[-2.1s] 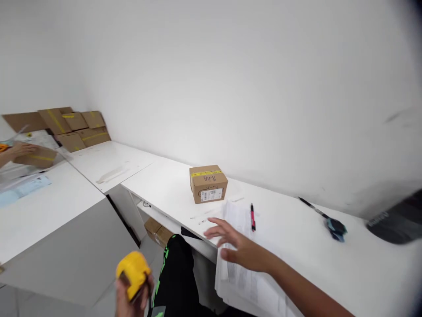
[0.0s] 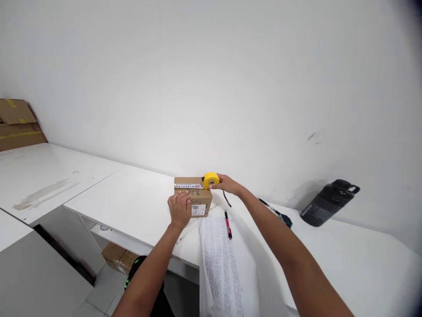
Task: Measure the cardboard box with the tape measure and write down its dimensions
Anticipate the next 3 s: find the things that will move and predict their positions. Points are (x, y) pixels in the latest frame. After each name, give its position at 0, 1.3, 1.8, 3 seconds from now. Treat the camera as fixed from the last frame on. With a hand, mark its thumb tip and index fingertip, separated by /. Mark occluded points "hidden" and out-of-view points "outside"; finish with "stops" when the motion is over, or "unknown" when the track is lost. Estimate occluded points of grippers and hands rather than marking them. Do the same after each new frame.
small cardboard box with white label: (193, 195) (189, 194) (189, 194) (147, 194)
yellow tape measure: (211, 180) (203, 193) (203, 198) (164, 185)
left hand: (188, 200)/(191, 196) (192, 200)/(194, 196) (192, 201)/(194, 196) (132, 199)/(137, 200)
right hand: (211, 186)/(207, 179) (196, 198)/(206, 196) (198, 203)/(208, 202) (159, 190)/(163, 185)

